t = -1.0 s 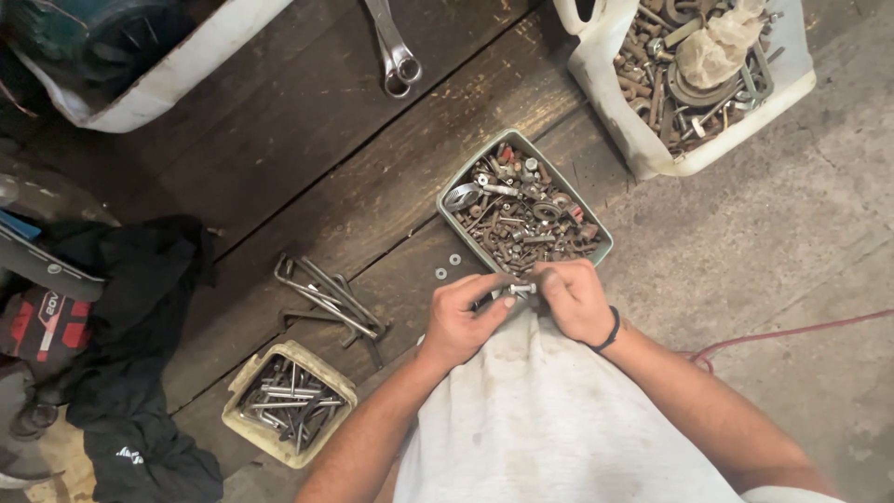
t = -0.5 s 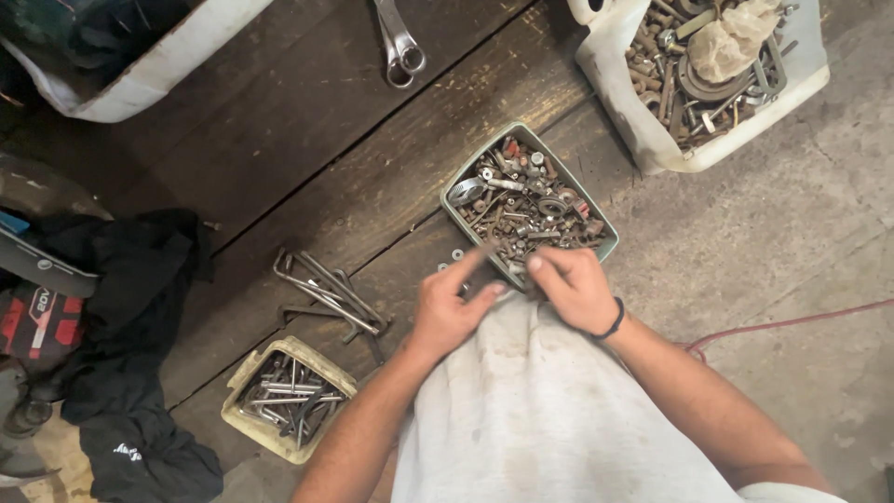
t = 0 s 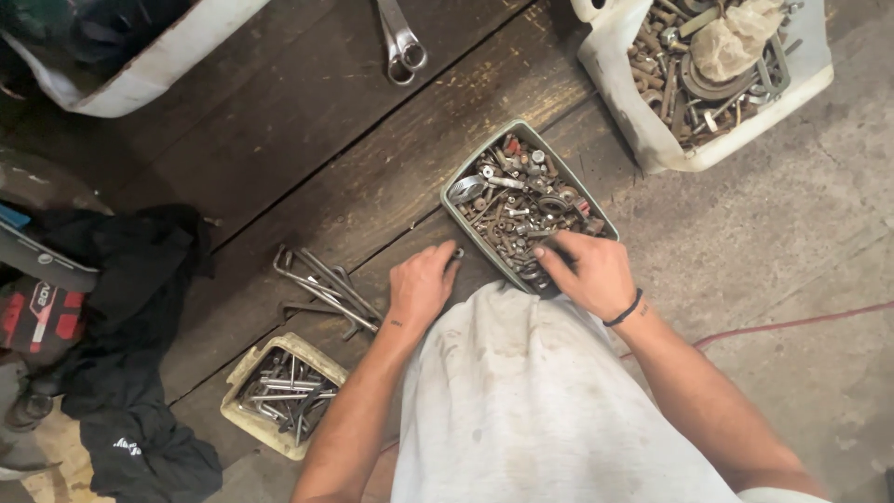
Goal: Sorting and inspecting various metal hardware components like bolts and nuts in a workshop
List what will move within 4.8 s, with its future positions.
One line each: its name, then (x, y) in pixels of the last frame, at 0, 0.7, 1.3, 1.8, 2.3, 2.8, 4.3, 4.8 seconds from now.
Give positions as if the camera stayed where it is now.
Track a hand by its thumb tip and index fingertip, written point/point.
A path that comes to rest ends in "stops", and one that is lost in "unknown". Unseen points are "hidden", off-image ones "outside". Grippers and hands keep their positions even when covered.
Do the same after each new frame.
small silver washer: hidden hidden (423, 283) (428, 292) (437, 297) (529, 287) hidden hidden
left hand: (456, 266)/(455, 250) (480, 260)/(487, 255) (415, 283)/(427, 278) (435, 286)/(440, 254) (438, 288)/(445, 262) (435, 282)/(420, 262) (851, 231)/(840, 249) outside
right hand: (541, 252)/(554, 256) (530, 270)/(536, 262) (442, 285)/(440, 268) (448, 290)/(452, 283) (453, 298)/(459, 290) (532, 282)/(532, 276) (885, 254)/(881, 254) outside

